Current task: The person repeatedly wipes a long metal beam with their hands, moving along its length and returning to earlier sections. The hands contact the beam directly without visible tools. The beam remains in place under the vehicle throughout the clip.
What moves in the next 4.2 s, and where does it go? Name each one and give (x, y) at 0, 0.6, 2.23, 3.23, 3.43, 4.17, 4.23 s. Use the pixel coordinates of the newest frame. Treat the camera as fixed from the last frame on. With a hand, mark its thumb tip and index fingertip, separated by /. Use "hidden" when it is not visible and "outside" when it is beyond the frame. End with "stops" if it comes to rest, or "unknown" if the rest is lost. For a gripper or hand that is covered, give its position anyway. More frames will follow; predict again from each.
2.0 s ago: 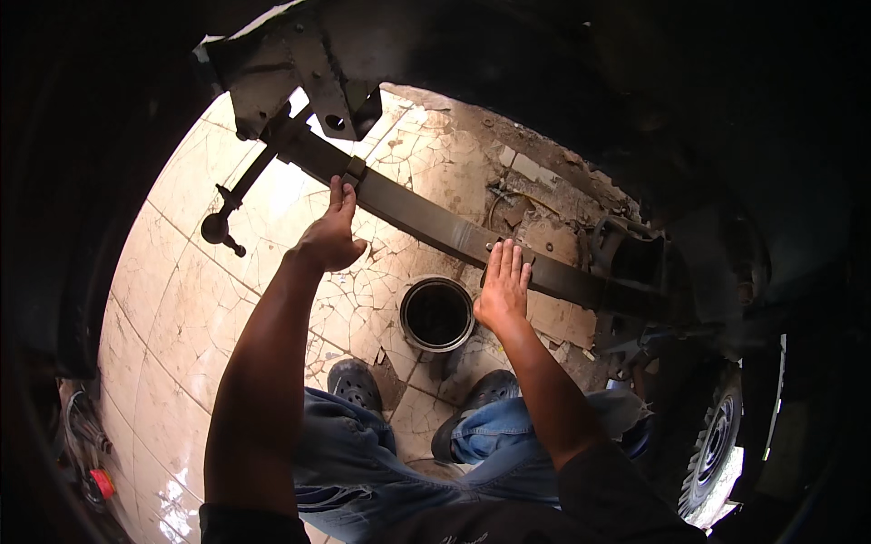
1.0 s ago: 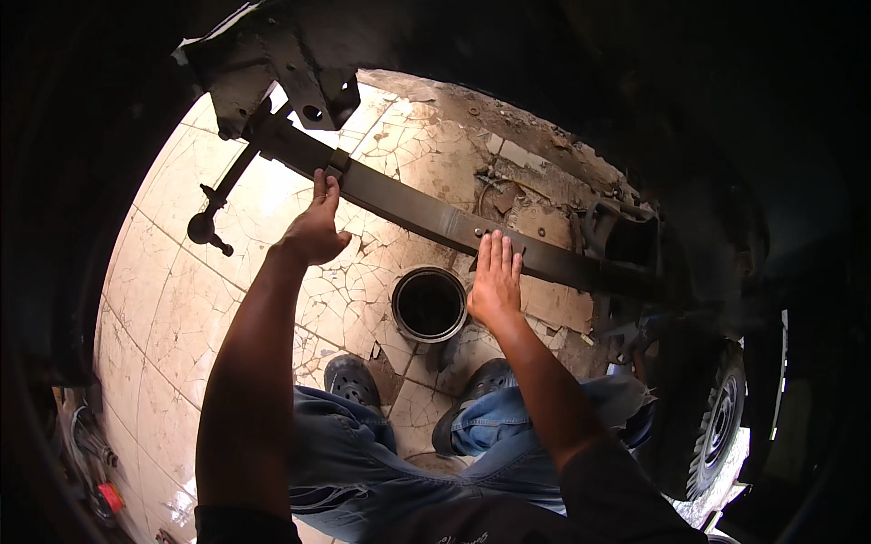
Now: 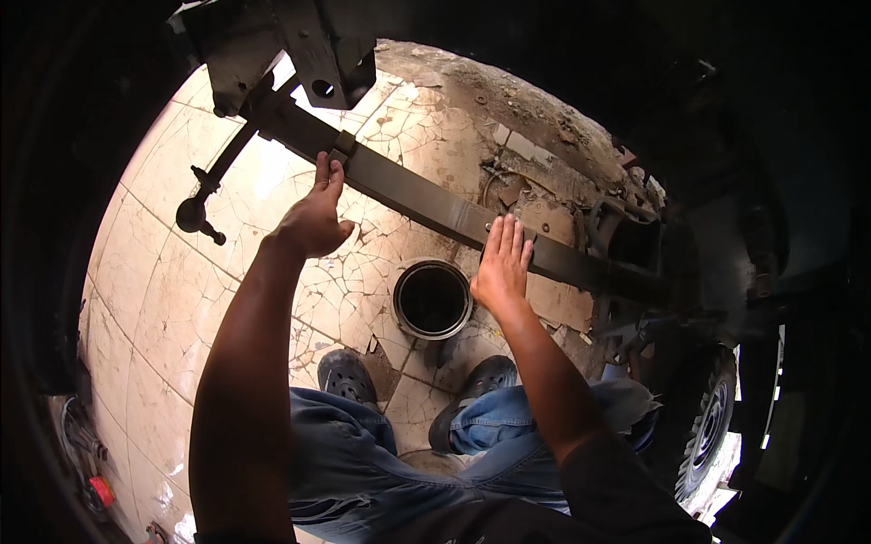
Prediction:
right hand: (484, 268)/(502, 219) (485, 259)/(506, 206) (496, 274)/(511, 221) (483, 257)/(498, 204) (488, 269)/(496, 216) (496, 264)/(488, 206) (496, 263)/(488, 205)

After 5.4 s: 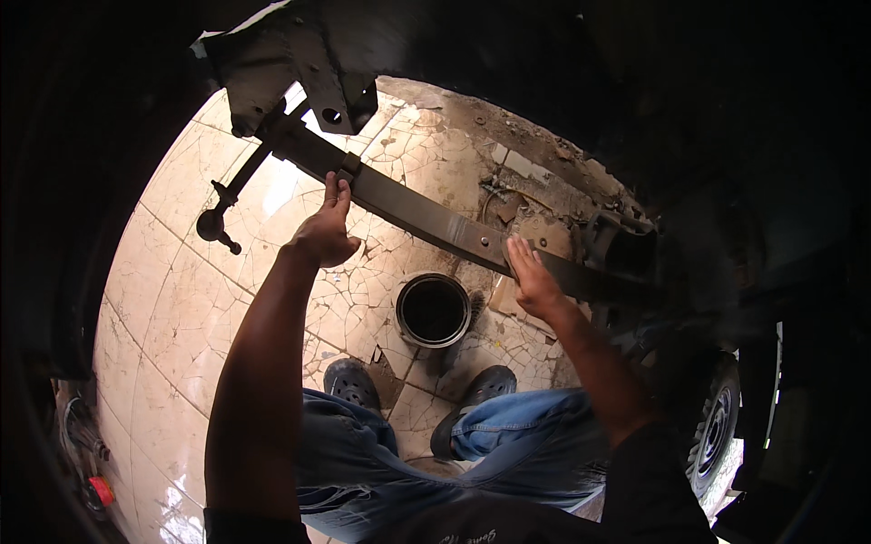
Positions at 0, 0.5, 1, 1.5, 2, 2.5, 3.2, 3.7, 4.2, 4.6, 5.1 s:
dark sandpaper piece: (517, 261) (465, 222) (457, 227) (457, 227) (458, 235) (457, 240) (461, 259) (467, 265) (469, 261) (472, 257) (474, 253)
right hand: (517, 275)/(507, 237) (437, 257)/(458, 200) (429, 265)/(454, 206) (430, 264)/(455, 206) (432, 276)/(455, 213) (435, 281)/(452, 218) (461, 302)/(440, 251) (469, 308)/(452, 257) unknown

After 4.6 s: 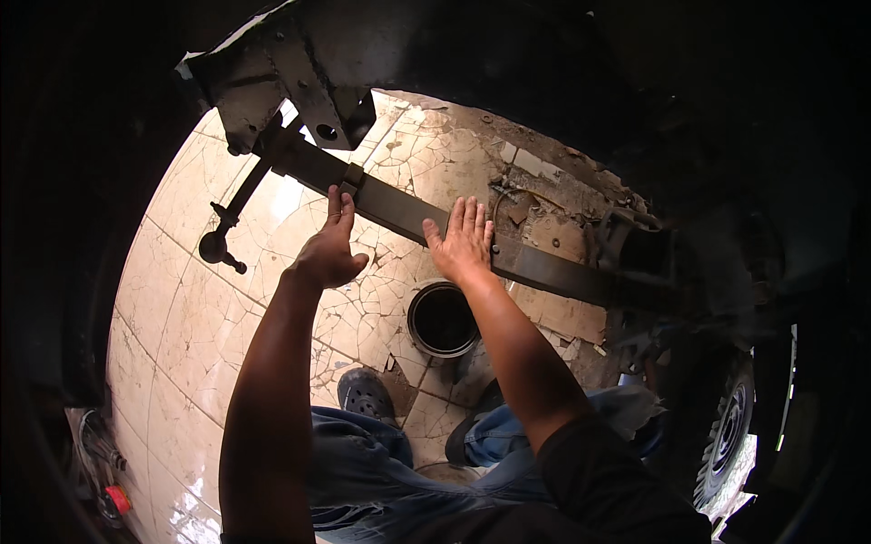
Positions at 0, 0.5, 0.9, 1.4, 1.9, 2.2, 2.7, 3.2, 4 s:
dark sandpaper piece: (481, 264) (483, 260) (514, 276) (501, 253) (494, 245) (491, 246) (484, 246) (489, 256) (490, 255)
right hand: (423, 228)/(462, 203) (463, 307)/(465, 259) (493, 305)/(503, 259) (470, 271)/(491, 231) (461, 273)/(484, 231) (458, 268)/(483, 226) (456, 272)/(481, 230) (463, 279)/(487, 235) (467, 284)/(485, 237)

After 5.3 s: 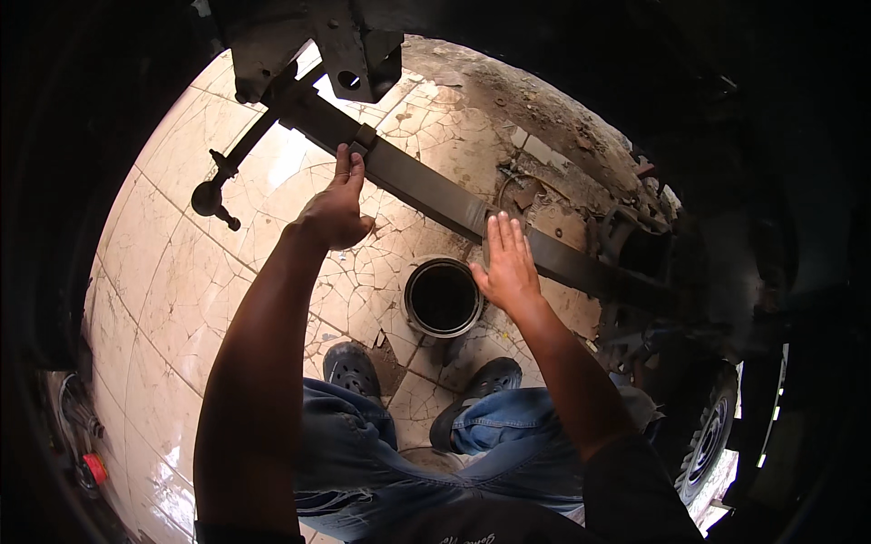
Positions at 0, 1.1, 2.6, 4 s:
dark sandpaper piece: (501, 235) (487, 227) (511, 252) (517, 232)
right hand: (473, 262)/(495, 213) (463, 267)/(484, 208) (507, 293)/(497, 243) (499, 263)/(504, 211)

